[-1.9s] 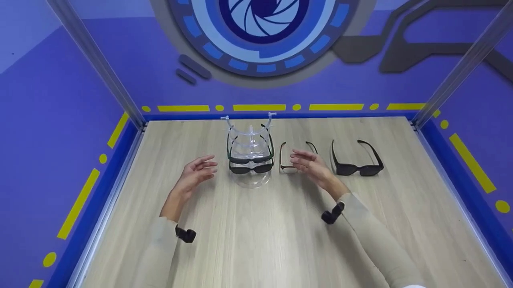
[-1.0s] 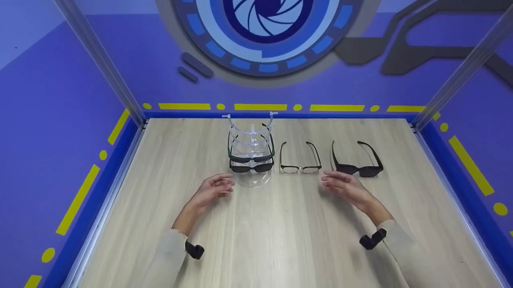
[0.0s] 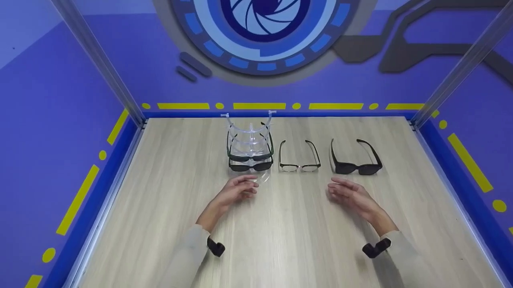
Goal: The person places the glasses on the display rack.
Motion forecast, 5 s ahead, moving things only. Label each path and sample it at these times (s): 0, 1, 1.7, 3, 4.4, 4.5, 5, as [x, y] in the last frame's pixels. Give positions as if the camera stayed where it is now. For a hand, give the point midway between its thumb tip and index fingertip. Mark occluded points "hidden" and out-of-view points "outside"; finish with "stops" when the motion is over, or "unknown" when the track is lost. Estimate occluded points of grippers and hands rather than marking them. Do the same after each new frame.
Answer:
thin-framed clear eyeglasses: [300, 166] [300, 166] [301, 169] [302, 194] [307, 201] stops
left hand: [258, 184] [280, 177] [284, 175] [286, 184] [287, 188] stops
right hand: [335, 186] [328, 176] [327, 174] [327, 182] [333, 189] stops

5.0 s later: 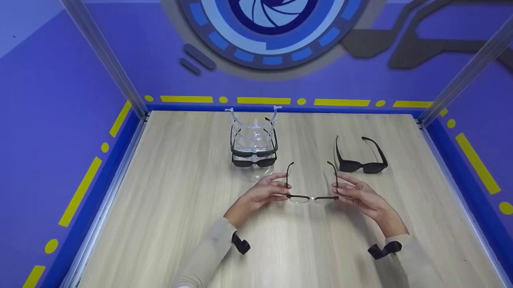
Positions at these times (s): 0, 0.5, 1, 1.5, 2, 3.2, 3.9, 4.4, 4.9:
thin-framed clear eyeglasses: [312, 198] [313, 197] [314, 195] [314, 191] [313, 187] [289, 182] [274, 176] [264, 169] [260, 162]
left hand: [290, 186] [292, 183] [291, 180] [290, 176] [288, 171] [262, 169] [246, 165] [238, 160] [234, 152]
right hand: [340, 186] [343, 186] [342, 185] [344, 182] [343, 178] [319, 174] [302, 166] [294, 160] [289, 153]

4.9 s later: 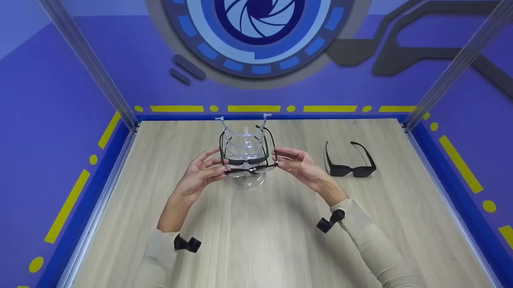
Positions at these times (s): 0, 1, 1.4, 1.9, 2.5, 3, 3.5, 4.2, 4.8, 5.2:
thin-framed clear eyeglasses: [252, 170] [247, 156] [247, 151] stops
left hand: [226, 161] [224, 148] [225, 145] [224, 144] [224, 145] [217, 150] [218, 172] [233, 186] [249, 188] [262, 189]
right hand: [279, 160] [275, 149] [274, 143] [274, 143] [273, 145] [285, 149] [307, 175] [334, 187] [353, 188] [366, 190]

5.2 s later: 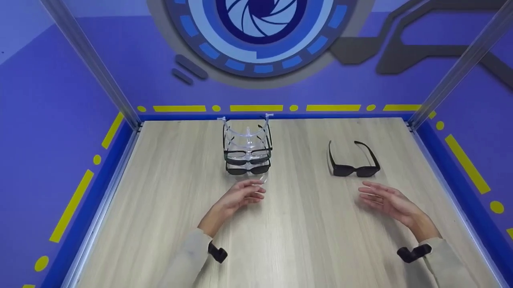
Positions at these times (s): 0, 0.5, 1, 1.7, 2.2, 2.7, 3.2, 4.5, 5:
thick black sunglasses: [355, 170] [355, 170] [355, 170] [355, 170] [355, 170] [355, 170] [355, 171] [354, 182] [349, 188]
left hand: [265, 189] [281, 190] [297, 186] [320, 170] [326, 167] [331, 165] [334, 165] [332, 167] [326, 175]
right hand: [369, 191] [377, 193] [386, 191] [390, 176] [389, 172] [389, 170] [383, 168] [383, 180] [380, 186]

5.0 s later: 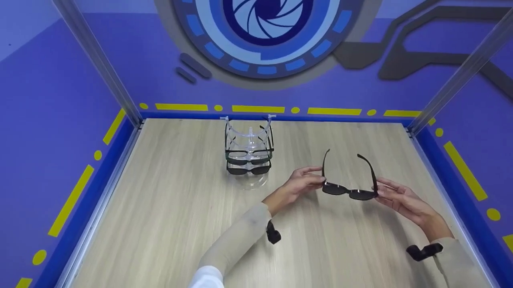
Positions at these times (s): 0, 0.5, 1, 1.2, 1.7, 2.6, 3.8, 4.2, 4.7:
thick black sunglasses: [349, 191] [345, 202] [336, 205] [332, 206] [322, 205] [312, 198] [306, 184] [308, 177] [302, 168]
left hand: [326, 177] [321, 189] [313, 191] [309, 192] [297, 190] [285, 180] [277, 170] [277, 164] [271, 154]
right hand: [380, 190] [373, 194] [366, 197] [363, 198] [355, 198] [346, 193] [341, 180] [342, 173] [337, 164]

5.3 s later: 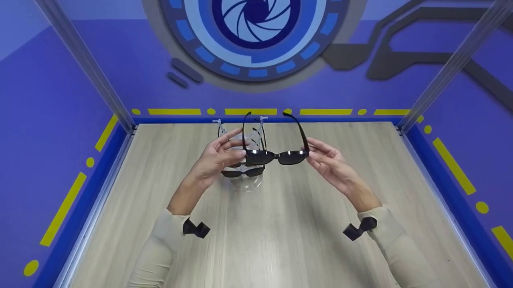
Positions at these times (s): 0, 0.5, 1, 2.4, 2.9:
thick black sunglasses: [277, 156] [261, 149] [251, 142] [244, 141] [243, 142]
left hand: [245, 144] [230, 138] [221, 132] [218, 134] [217, 136]
right hand: [311, 151] [295, 143] [285, 135] [274, 136] [273, 136]

